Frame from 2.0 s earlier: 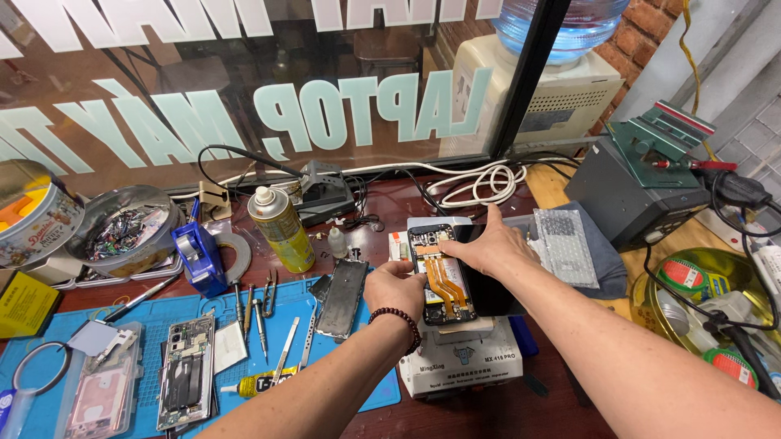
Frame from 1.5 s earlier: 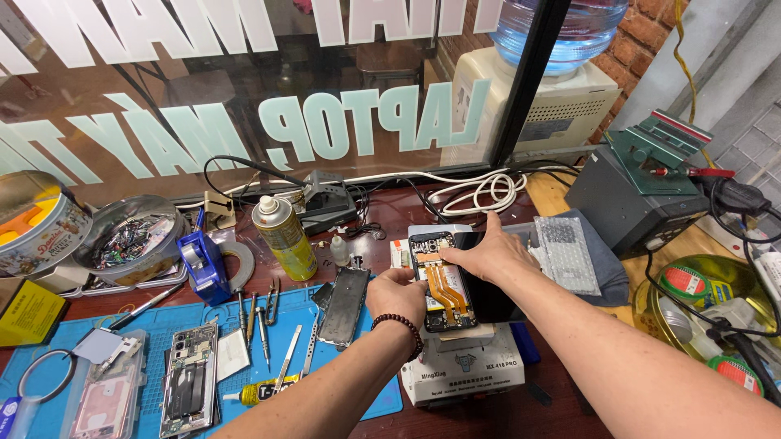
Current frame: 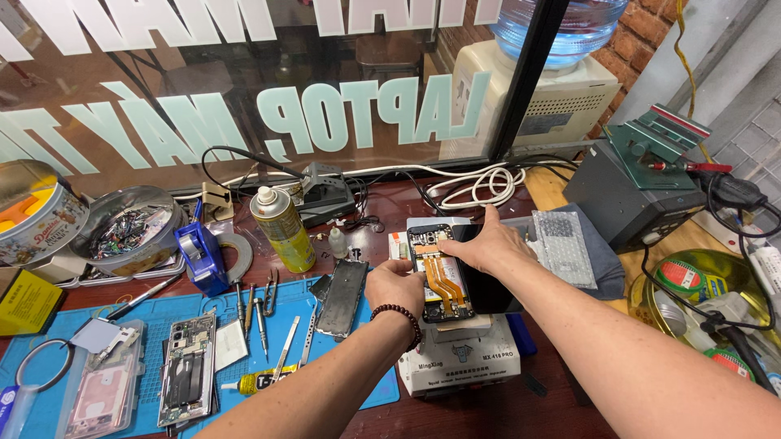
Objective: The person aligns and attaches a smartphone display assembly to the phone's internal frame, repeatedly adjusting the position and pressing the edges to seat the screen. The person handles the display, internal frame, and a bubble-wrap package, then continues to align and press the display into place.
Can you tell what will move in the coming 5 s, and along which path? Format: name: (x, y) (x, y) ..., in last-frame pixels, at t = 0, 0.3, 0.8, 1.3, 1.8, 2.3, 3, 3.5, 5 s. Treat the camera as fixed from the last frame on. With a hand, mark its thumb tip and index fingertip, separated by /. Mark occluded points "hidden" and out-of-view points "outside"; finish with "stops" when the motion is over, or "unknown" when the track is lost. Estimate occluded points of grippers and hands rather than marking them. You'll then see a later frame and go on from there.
left hand: (422, 275)/(410, 268) (423, 275)/(411, 268) (422, 275)/(411, 268) (422, 274)/(410, 267) (415, 250)/(412, 251) (421, 253)/(418, 254) (430, 285)/(415, 272) stops
right hand: (440, 249)/(496, 203) (439, 249)/(494, 203) (440, 249)/(493, 205) (441, 249)/(495, 203) (440, 251)/(494, 204) (425, 255)/(487, 200) (425, 257)/(487, 200) (425, 259)/(482, 203) (423, 260)/(478, 205)

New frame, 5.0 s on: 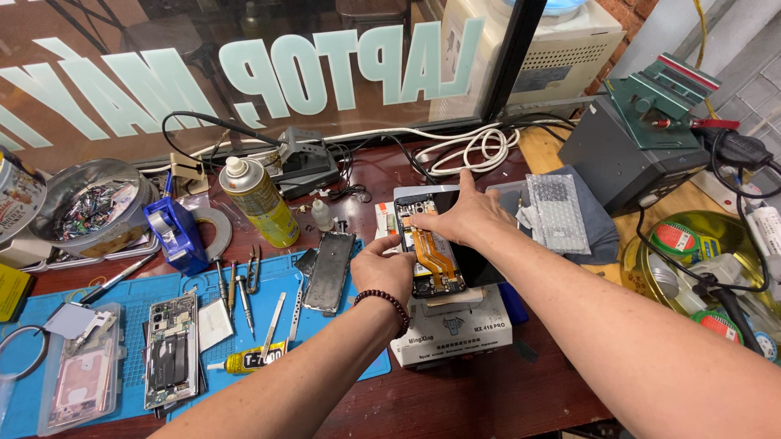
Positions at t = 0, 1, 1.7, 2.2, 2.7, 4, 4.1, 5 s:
opened phone frame with orange flex cables: (428, 246) (429, 247) (428, 246) (427, 247) (436, 251) (429, 257) (431, 257) (421, 232)
black smartphone display panel: (473, 256) (473, 256) (474, 256) (469, 241) (473, 244) (467, 244) (467, 244) (465, 237)
left hand: (414, 256)/(399, 240) (414, 255)/(400, 240) (414, 255)/(400, 240) (410, 254)/(391, 238) (432, 238)/(432, 232) (424, 236)/(426, 218) (425, 235)/(424, 213) (442, 278)/(440, 274)
right hand: (411, 228)/(469, 168) (412, 227)/(470, 167) (411, 227)/(468, 168) (458, 205)/(486, 181) (467, 213)/(489, 186) (463, 216)/(486, 186) (464, 218)/(487, 186) (472, 231)/(480, 211)

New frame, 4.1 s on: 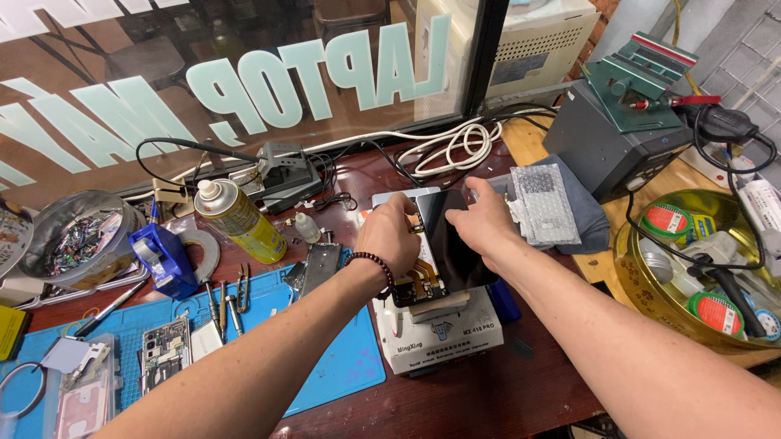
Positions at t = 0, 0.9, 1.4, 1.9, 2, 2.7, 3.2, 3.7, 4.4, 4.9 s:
opened phone frame with orange flex cables: (417, 259) (404, 234) (404, 230) (404, 230) (404, 230) (403, 229) (403, 231) (415, 250) (417, 266) (417, 268)
black smartphone display panel: (454, 241) (451, 235) (452, 237) (452, 236) (452, 236) (453, 237) (453, 236) (468, 228) (470, 234) (467, 237)
left hand: (409, 237)/(407, 215) (429, 279)/(427, 275) (434, 285)/(423, 281) (436, 279)/(426, 282) (435, 279)/(427, 282) (436, 285)/(426, 283) (435, 278)/(426, 280) (406, 257)/(406, 247) (418, 229)/(413, 219) (421, 230)/(416, 214)
right hand: (448, 215)/(470, 181) (457, 228)/(465, 207) (452, 234)/(461, 216) (454, 234)/(457, 218) (453, 235)/(456, 219) (454, 234)/(457, 219) (456, 233)/(460, 216) (468, 226)/(474, 207) (470, 232)/(473, 214) (467, 235)/(473, 215)

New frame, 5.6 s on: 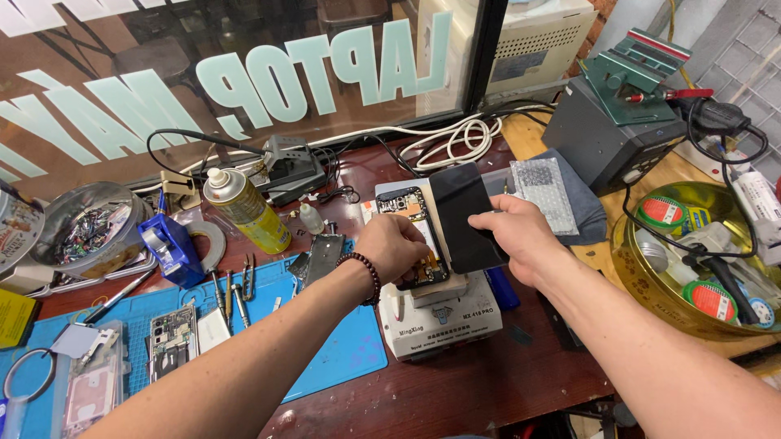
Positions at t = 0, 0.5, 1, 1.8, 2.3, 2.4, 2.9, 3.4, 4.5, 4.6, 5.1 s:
opened phone frame with orange flex cables: (415, 237) (409, 227) (408, 225) (403, 220) stops
black smartphone display panel: (467, 218) (455, 223) stops
left hand: (427, 251)/(421, 253) (433, 266)/(426, 266) (438, 269)/(426, 268) stops
right hand: (472, 218)/(468, 213) (462, 221)/(457, 211) stops

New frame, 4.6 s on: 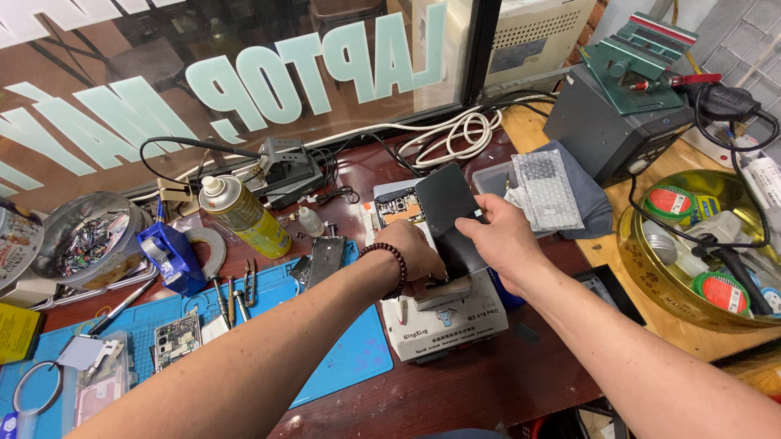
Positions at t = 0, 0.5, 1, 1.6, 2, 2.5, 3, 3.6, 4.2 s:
opened phone frame with orange flex cables: (405, 218) (404, 218) (405, 217) (406, 215) (403, 214) (406, 213) (415, 235) stops
black smartphone display panel: (455, 221) (455, 221) (454, 219) (456, 221) (455, 221) (455, 221) (461, 225) (468, 231) (470, 234)
left hand: (445, 276)/(428, 269) (443, 270)/(428, 268) (440, 274)/(428, 270) (430, 246)/(416, 232) (433, 245)/(417, 226) (436, 244)/(406, 237) (408, 221)/(393, 210) (404, 241)/(386, 230) (404, 240)/(389, 234)
right hand: (459, 221)/(456, 209) (459, 220)/(457, 209) (455, 218)/(454, 208) (454, 216)/(459, 213) (453, 216)/(457, 212) (453, 217)/(458, 214) (423, 203)/(474, 148) (416, 208)/(469, 148) (417, 210)/(469, 153)

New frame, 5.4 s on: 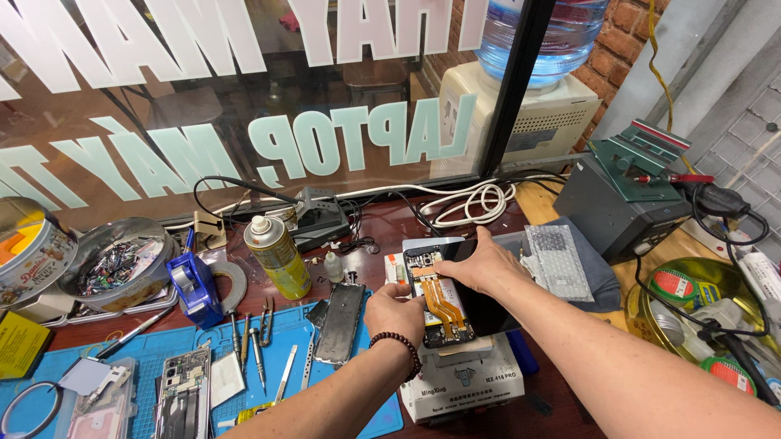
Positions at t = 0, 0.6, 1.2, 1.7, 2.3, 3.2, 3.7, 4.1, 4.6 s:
black smartphone display panel: (483, 301) (483, 300) (483, 300) (484, 300) (484, 299) (473, 287) stops
left hand: (422, 300)/(408, 291) (422, 300)/(409, 291) (422, 300)/(408, 292) (421, 300)/(408, 291) (422, 299)/(408, 292) (414, 274)/(407, 279) (423, 268)/(421, 274) (429, 264)/(420, 266) (440, 260)/(422, 259)
right hand: (436, 272)/(485, 226) (436, 271)/(483, 228) (436, 272)/(481, 230) (437, 272)/(481, 231) (437, 273)/(484, 226) (482, 268)/(479, 255) (481, 271)/(478, 257) (483, 263)/(475, 248) (482, 263)/(473, 252)

